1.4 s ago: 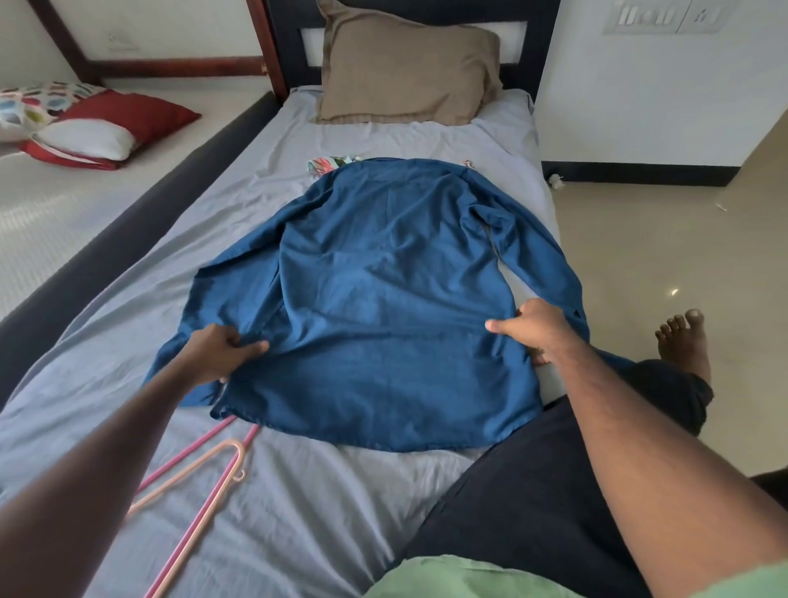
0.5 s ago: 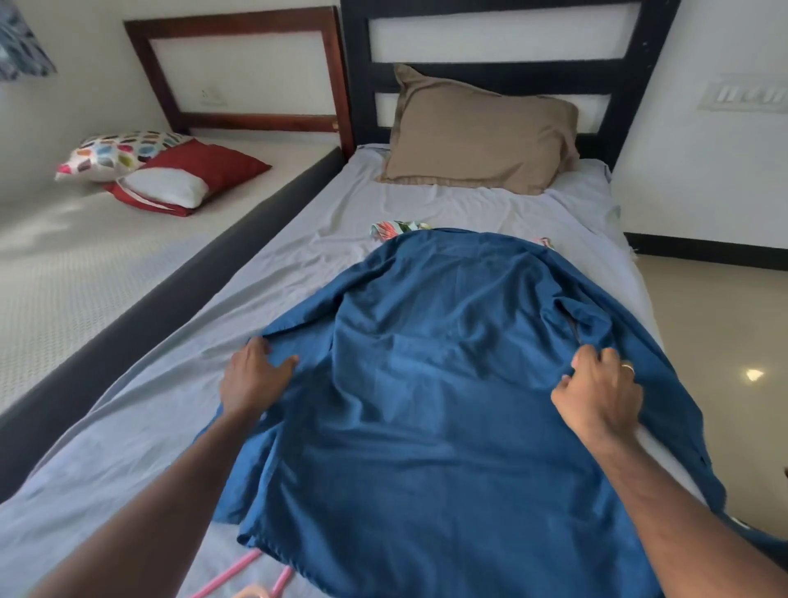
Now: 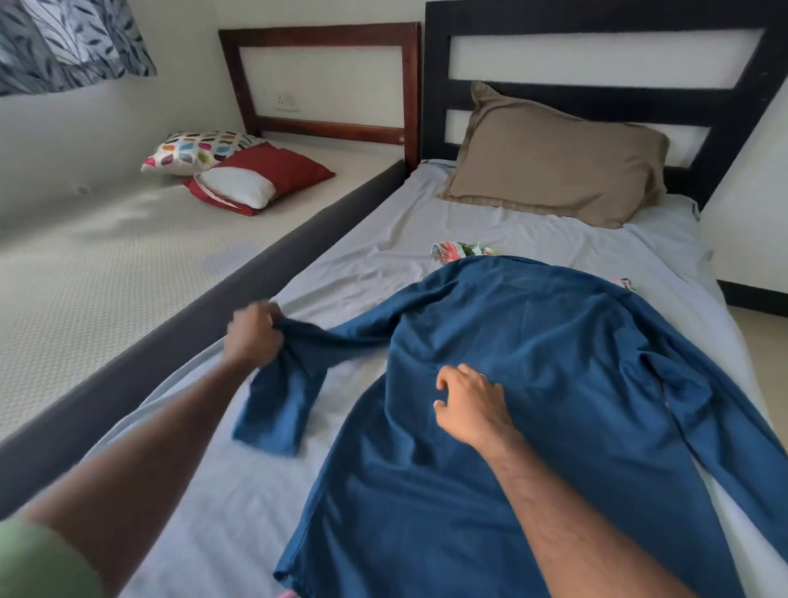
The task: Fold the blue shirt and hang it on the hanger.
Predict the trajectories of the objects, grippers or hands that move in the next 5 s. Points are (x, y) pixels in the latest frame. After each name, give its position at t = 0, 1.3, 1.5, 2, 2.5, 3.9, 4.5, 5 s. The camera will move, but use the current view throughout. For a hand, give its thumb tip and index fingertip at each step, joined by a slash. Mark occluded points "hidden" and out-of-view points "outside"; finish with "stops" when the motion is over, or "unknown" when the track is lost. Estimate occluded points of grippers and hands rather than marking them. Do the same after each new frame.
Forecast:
blue long-sleeved shirt: (529, 413) (527, 427) (531, 437) (529, 457) (516, 437) (476, 383) (493, 363) (499, 405)
left hand: (266, 337)/(280, 329) (319, 535)/(305, 541) (296, 519)/(290, 544) (301, 522)/(293, 548) (314, 485)/(301, 492) (360, 376)/(365, 381) (366, 359)/(359, 381) (316, 428)/(297, 458)
right hand: (439, 399)/(440, 386) (364, 454)/(369, 443) (367, 441)/(370, 449) (371, 404)/(369, 416) (407, 400)/(403, 407) (438, 264)/(437, 270) (394, 335)/(395, 330) (358, 390)/(359, 374)

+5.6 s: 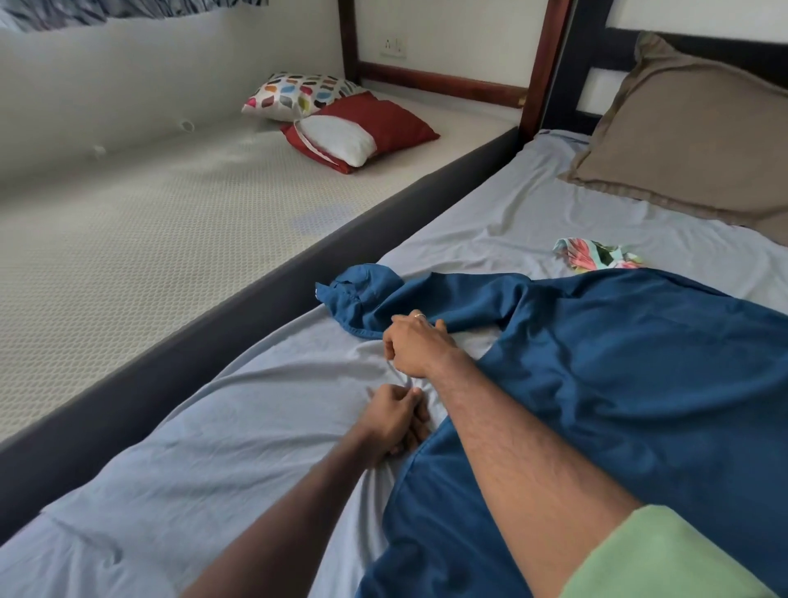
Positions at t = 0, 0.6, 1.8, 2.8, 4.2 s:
blue long-sleeved shirt: (603, 419) (712, 420) outside (770, 589) outside
left hand: (416, 388)/(424, 420) (494, 432)/(478, 421) outside outside/(640, 549) outside
right hand: (403, 349)/(388, 351) (526, 252)/(545, 211) (621, 491)/(607, 505) outside/(694, 592) outside

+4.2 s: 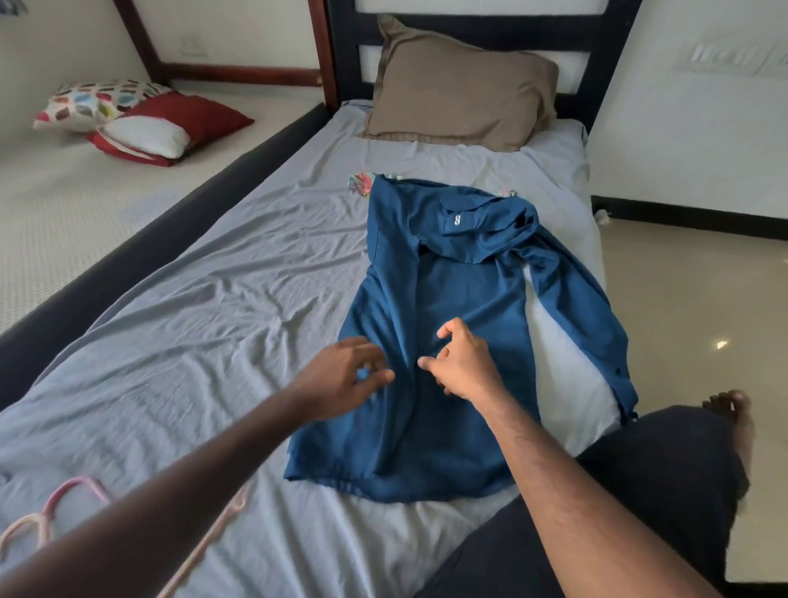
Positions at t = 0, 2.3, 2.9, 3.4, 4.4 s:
blue long-sleeved shirt: (437, 327) (447, 278) (424, 302) (428, 316) (436, 313)
left hand: (392, 369)/(378, 375) (368, 297)/(378, 313) (371, 360)/(372, 347) (373, 356)/(338, 354) (497, 355)/(487, 349)
right hand: (421, 359)/(440, 339) (408, 322)/(364, 311) (393, 343)/(406, 318) (418, 360)/(426, 352) (623, 313)/(630, 309)

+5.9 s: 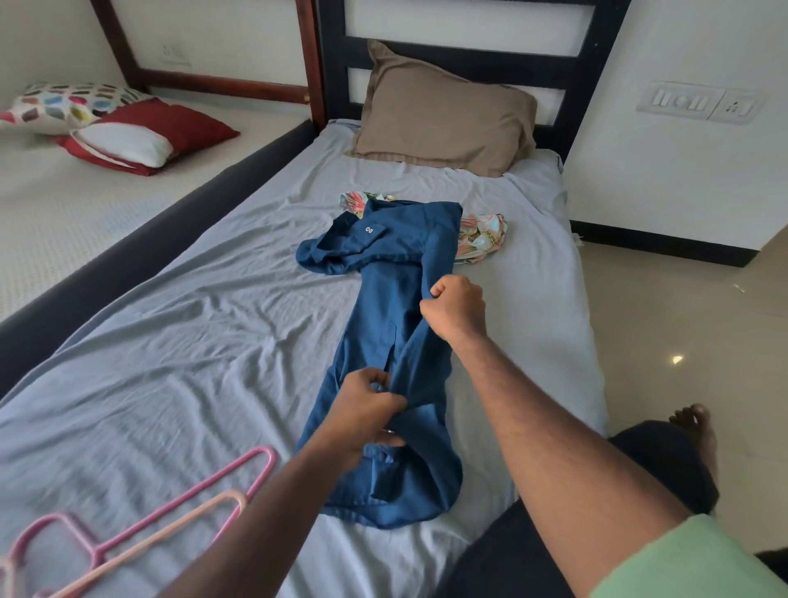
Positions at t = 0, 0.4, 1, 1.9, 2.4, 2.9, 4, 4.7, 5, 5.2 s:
blue long-sleeved shirt: (394, 345) (392, 352) (403, 322) (383, 319) (392, 316) (400, 337) (397, 350) (394, 340) (396, 301) (391, 298)
left hand: (402, 407)/(402, 397) (348, 486)/(351, 481) (396, 252)/(393, 266) (359, 231)/(359, 243) (390, 267)/(385, 282) (402, 320)/(382, 322) (395, 472)/(363, 454) (347, 286)/(345, 302) (322, 241)/(319, 238) (335, 231)/(327, 223)
right hand: (436, 309)/(436, 306) (403, 361)/(413, 360) (444, 275)/(432, 276) (393, 295)/(396, 277) (378, 332)/(397, 328) (379, 384)/(386, 367) (420, 499)/(421, 487) (412, 312)/(395, 318) (416, 266)/(402, 247) (388, 276)/(398, 236)

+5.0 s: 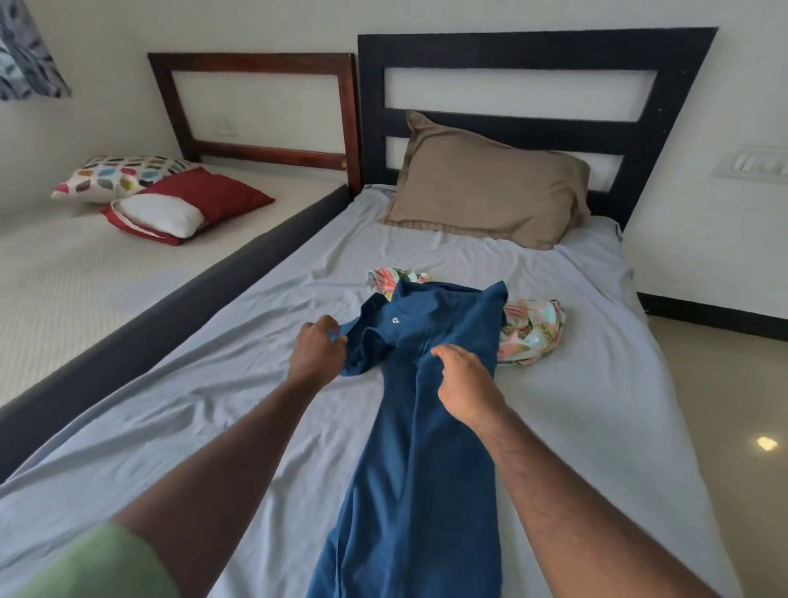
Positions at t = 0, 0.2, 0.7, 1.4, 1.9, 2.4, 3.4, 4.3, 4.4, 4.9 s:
blue long-sleeved shirt: (425, 425) (419, 415) (423, 405) (413, 395) (418, 392) (413, 395) (427, 482) (418, 476) stops
left hand: (339, 338)/(337, 332) (356, 321)/(348, 310) (292, 322)/(295, 307) (312, 336)/(230, 311) (214, 341)/(209, 333) (202, 285)/(206, 286) (381, 571)/outside (234, 597)/(322, 540) (250, 596)/(348, 547) outside/(374, 567)
right hand: (452, 378)/(435, 349) (416, 382)/(431, 331) (417, 386)/(434, 341) (414, 390)/(430, 347) (416, 389)/(430, 345) (414, 389)/(428, 347) (428, 587)/(419, 544) outside/(470, 595) outside/(466, 590) outside/(442, 591)

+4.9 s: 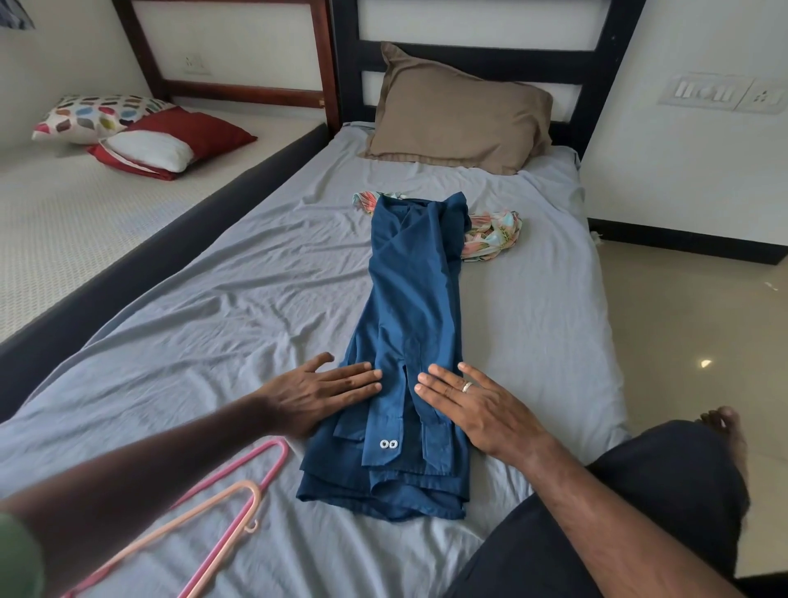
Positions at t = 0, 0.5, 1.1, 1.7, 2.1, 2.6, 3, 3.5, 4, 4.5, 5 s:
blue long-sleeved shirt: (409, 339) (409, 339) (409, 339) (409, 339) (409, 339) (409, 339) (409, 339) (409, 339) (400, 321) (398, 362) (400, 362)
peach plastic hanger: (185, 536) (185, 536) (185, 536) outside (375, 398) (759, 215) outside outside (464, 100) (438, 165) (438, 161)
left hand: (333, 419)/(375, 376) (337, 439)/(376, 404) (241, 413)/(255, 408) (151, 406)/(145, 439) (321, 232)/(329, 266) (595, 142)/(596, 168) (499, 119)/(520, 137) (383, 100)/(413, 136) (400, 214)/(419, 216) (414, 234)/(428, 233) (410, 242)/(425, 241)
right hand: (471, 399)/(423, 385) (480, 423)/(418, 402) (313, 422)/(293, 432) (250, 446)/(267, 450) (490, 299)/(495, 308) (684, 246)/(674, 227) (655, 207)/(644, 191) (555, 98)/(545, 99) (479, 163)/(471, 165) (426, 187)/(444, 212) (445, 211)/(430, 198)

